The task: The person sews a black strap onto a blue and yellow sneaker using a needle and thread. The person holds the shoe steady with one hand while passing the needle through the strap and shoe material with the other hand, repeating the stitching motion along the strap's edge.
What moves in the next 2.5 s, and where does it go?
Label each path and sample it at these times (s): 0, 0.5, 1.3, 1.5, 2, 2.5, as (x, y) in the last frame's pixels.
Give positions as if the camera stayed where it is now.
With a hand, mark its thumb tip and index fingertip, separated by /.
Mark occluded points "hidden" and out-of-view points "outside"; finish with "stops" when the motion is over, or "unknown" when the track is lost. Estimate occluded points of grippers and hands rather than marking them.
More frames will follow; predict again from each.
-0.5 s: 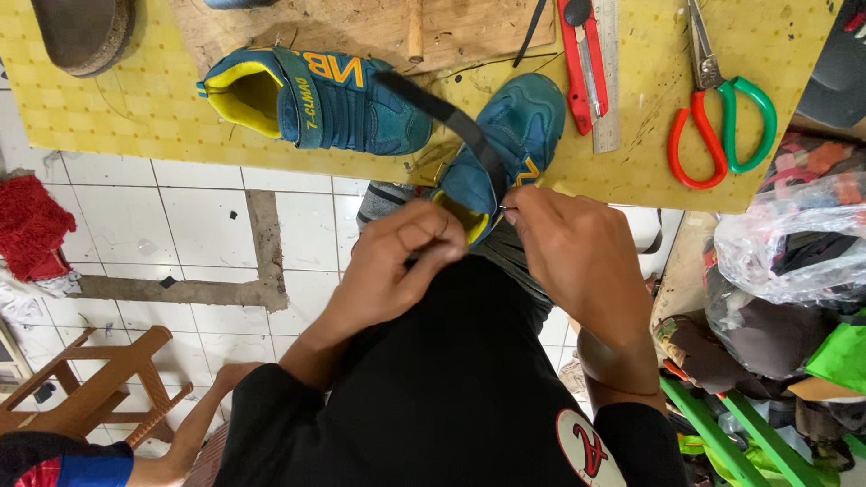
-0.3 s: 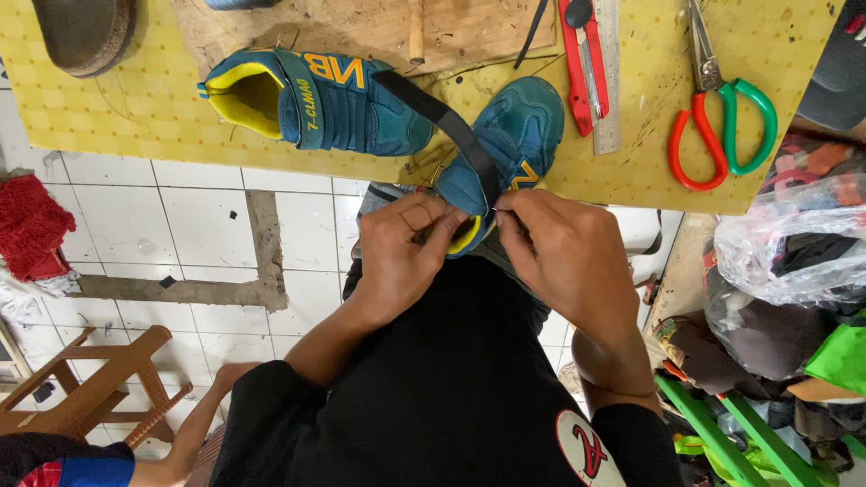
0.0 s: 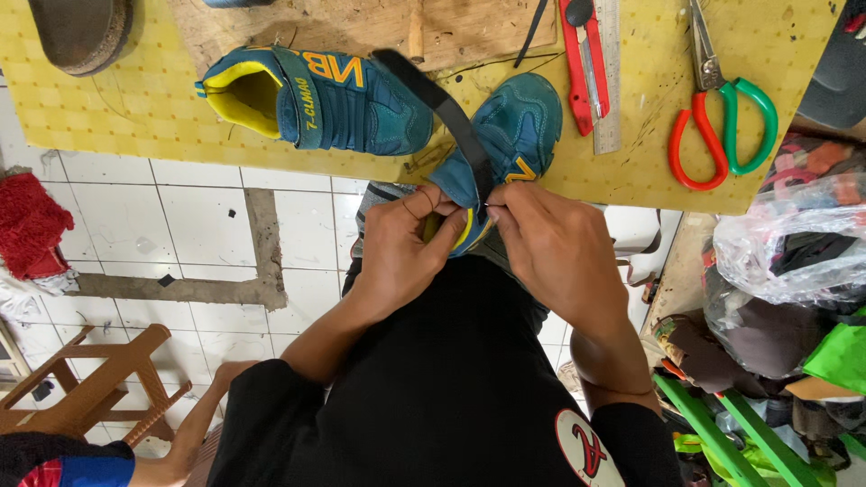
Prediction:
black strap: (451, 114) (430, 127) (423, 123) stops
left hand: (465, 208)/(460, 212) (442, 207)/(444, 218) (459, 207)/(443, 197) (454, 202)/(443, 189) (453, 210)/(453, 220) (455, 212)/(455, 206)
right hand: (496, 205)/(494, 209) (499, 208)/(485, 207) (502, 244)/(490, 221) (503, 262)/(506, 205) (483, 263)/(477, 215) (488, 265)/(478, 217)

